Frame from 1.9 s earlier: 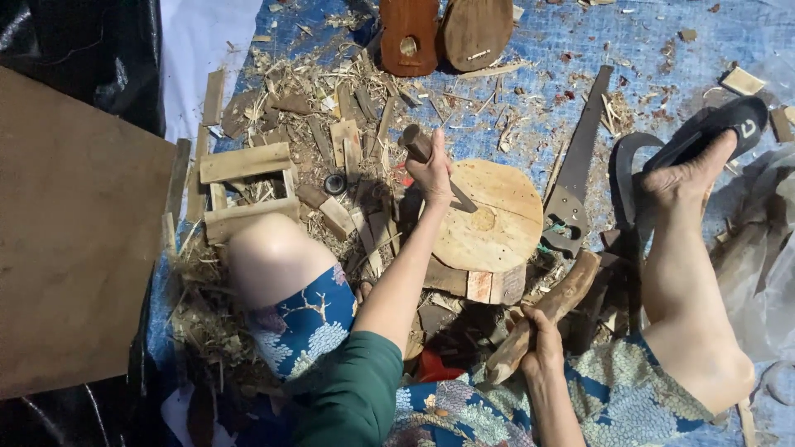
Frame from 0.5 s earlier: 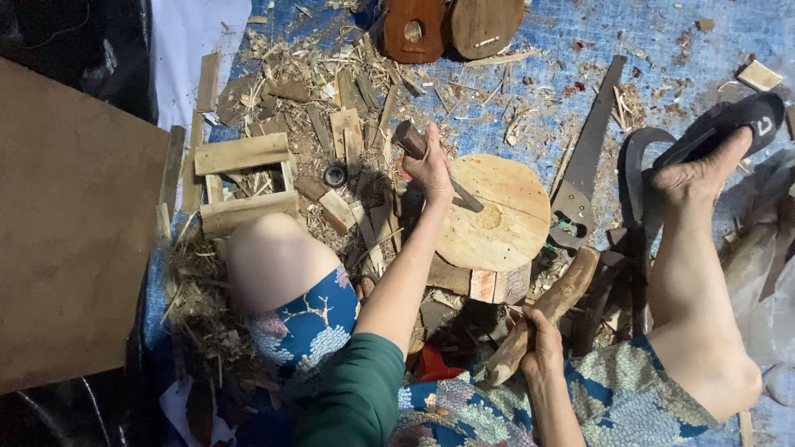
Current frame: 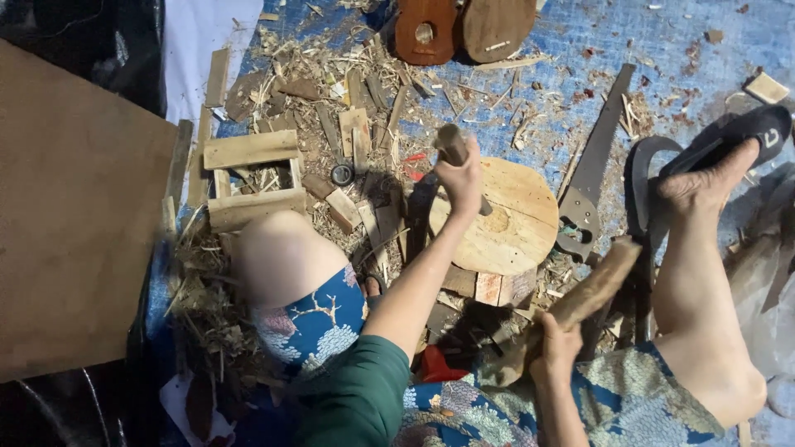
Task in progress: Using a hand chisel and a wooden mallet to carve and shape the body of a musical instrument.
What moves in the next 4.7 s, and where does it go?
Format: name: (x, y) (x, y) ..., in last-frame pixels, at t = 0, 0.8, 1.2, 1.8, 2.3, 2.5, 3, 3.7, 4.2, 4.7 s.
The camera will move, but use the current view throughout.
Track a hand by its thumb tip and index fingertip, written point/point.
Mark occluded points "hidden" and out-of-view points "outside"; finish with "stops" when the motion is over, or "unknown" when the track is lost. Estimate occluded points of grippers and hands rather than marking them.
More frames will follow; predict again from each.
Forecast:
wooden-handled chisel: (466, 170) (498, 165) (504, 164) (511, 185) (466, 162) (444, 170) (424, 206) (443, 178) (444, 176) (534, 237)
wooden club mallet: (566, 310) (568, 105) (617, 53) (555, 160) (575, 216) stops
left hand: (475, 136)/(475, 148) (521, 159)/(513, 157) (525, 159)/(514, 148) (531, 179)/(523, 176) (478, 139)/(473, 140) (445, 140)/(438, 142) (393, 179)/(395, 193) (431, 137)/(441, 164) (429, 133)/(437, 158) (560, 254)/(564, 241)
right hand: (538, 314)/(552, 313) (609, 158)/(623, 143) (624, 163)/(626, 140) (606, 213)/(597, 168) (538, 236)/(560, 225) (536, 237)/(557, 226) (538, 238)/(558, 227) (534, 240)/(554, 229) (533, 240)/(552, 232) (545, 237)/(561, 228)

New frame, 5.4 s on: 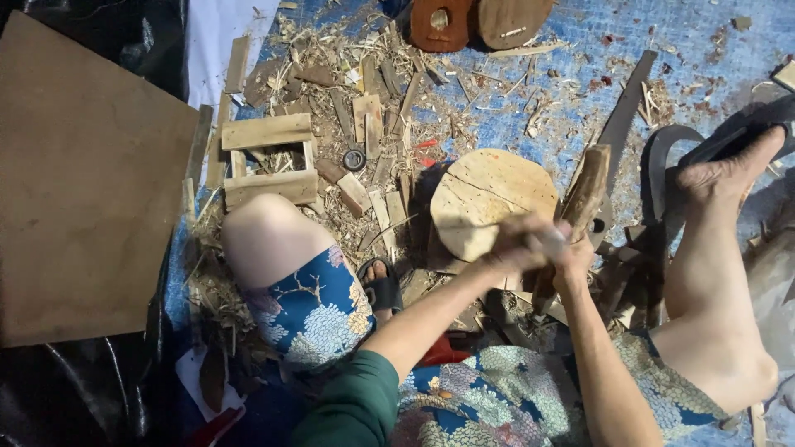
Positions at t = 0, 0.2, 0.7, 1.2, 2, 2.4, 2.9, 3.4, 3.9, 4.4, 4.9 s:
wooden-handled chisel: (537, 236) (458, 183) (440, 175) (460, 171) (477, 163) (483, 167) (459, 170) (436, 194) (430, 186) (458, 151) (455, 150)
wooden club mallet: (578, 214) (576, 221) (577, 224) (542, 94) (507, 80) (545, 56) (595, 187) (576, 212) (570, 212) stops
left hand: (543, 237)/(548, 239) (479, 160)/(468, 170) (432, 137)/(436, 150) (474, 151)/(469, 151) (493, 160)/(486, 153) (495, 166)/(490, 155) (471, 150)/(465, 146) (417, 168)/(416, 170) (404, 144)/(409, 164) (458, 107)/(456, 128) (465, 111)/(459, 124)
right hand: (547, 236)/(562, 231) (538, 236)/(561, 229) (544, 240)/(566, 233) (572, 158)/(598, 121) (552, 139)/(566, 94) (553, 159)/(564, 133) (559, 220)/(578, 210) (541, 237)/(565, 227) (537, 234)/(558, 224) stops

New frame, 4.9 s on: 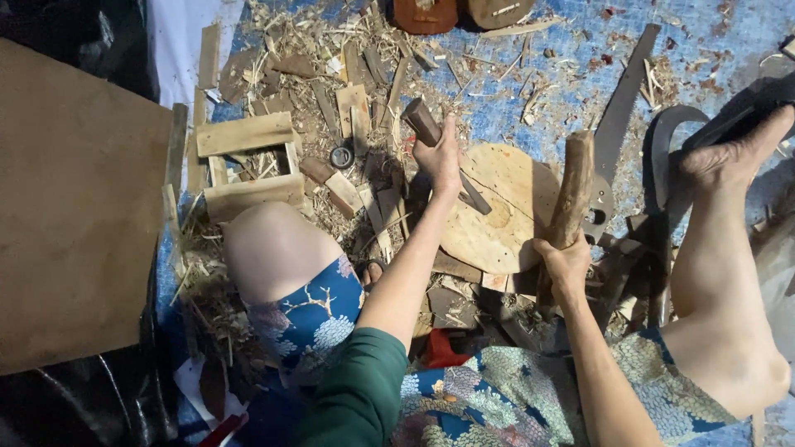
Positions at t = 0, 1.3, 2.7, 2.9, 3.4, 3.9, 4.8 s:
wooden-handled chisel: (445, 158) (478, 155) (456, 166) (445, 168) (426, 207) (431, 175) (500, 186)
wooden club mallet: (566, 214) (541, 55) (597, 211) (582, 238) (573, 239) (566, 240) (675, 124)
left hand: (452, 116)/(447, 130) (496, 154)/(485, 138) (471, 148)/(469, 153) (449, 142)/(445, 144) (401, 181)/(408, 190) (424, 142)/(430, 157) (516, 186)/(505, 187)
right hand: (531, 243)/(552, 230) (551, 131)/(557, 80) (562, 242)/(579, 233) (541, 253)/(561, 250) (534, 254)/(555, 249) (530, 252)/(551, 248) (612, 206)/(644, 161)

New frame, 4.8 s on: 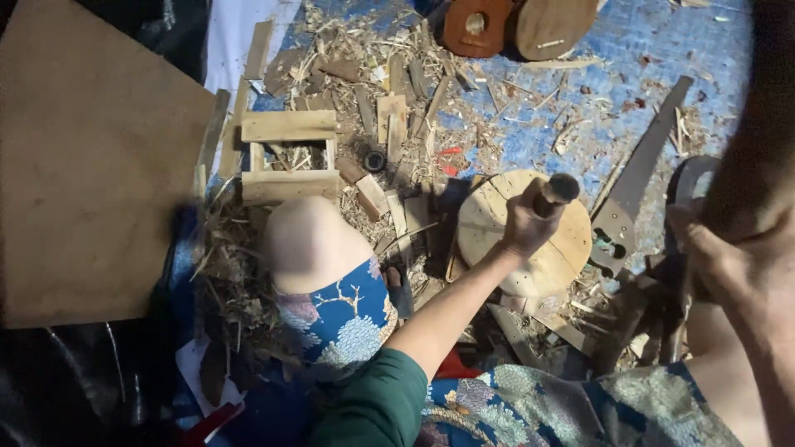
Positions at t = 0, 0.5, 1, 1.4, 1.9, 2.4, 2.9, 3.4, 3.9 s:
wooden-handled chisel: (550, 199) (544, 197) (538, 197) (543, 205) (484, 187) (455, 201) (499, 191) (569, 280) (567, 261)
wooden club mallet: (755, 155) (598, 179) (704, 129) (585, 194) (628, 247) (617, 261) (607, 252) (608, 241) (631, 256)
left hand: (567, 200)/(556, 200) (559, 202)/(550, 200) (551, 200)/(543, 199) (555, 205)/(548, 198) (498, 168)/(492, 169) (433, 164)/(431, 176) (535, 177)/(521, 182) (608, 286)/(594, 290) (600, 257)/(586, 263)
right hand: (675, 230)/(716, 189) (651, 238)/(680, 212) (656, 221)/(698, 199) (652, 224)/(670, 223) (588, 270)/(605, 269) (578, 266)/(592, 270) (569, 259)/(584, 260) (560, 263)/(570, 260) (577, 267)/(598, 267)

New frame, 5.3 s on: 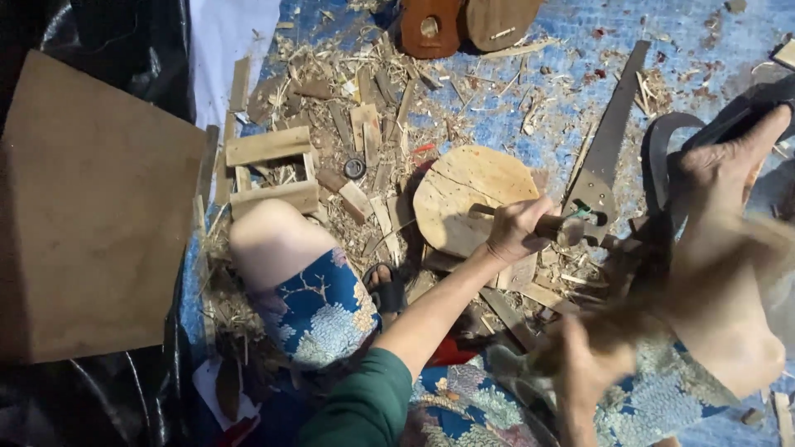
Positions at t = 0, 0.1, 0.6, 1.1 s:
wooden-handled chisel: (530, 221) (530, 219) (509, 224) (514, 234)
wooden club mallet: (652, 304) (653, 353) (567, 281) (588, 288)
round pale wooden instrument body: (477, 205) (474, 200) (459, 198) (454, 185)
left hand: (566, 218)/(550, 216) (565, 218)/(552, 218) (547, 211)/(533, 215) (550, 230)/(538, 233)
right hand: (565, 321)/(584, 311) (567, 320)/(591, 314) (527, 305)/(539, 302) (552, 290)/(556, 290)

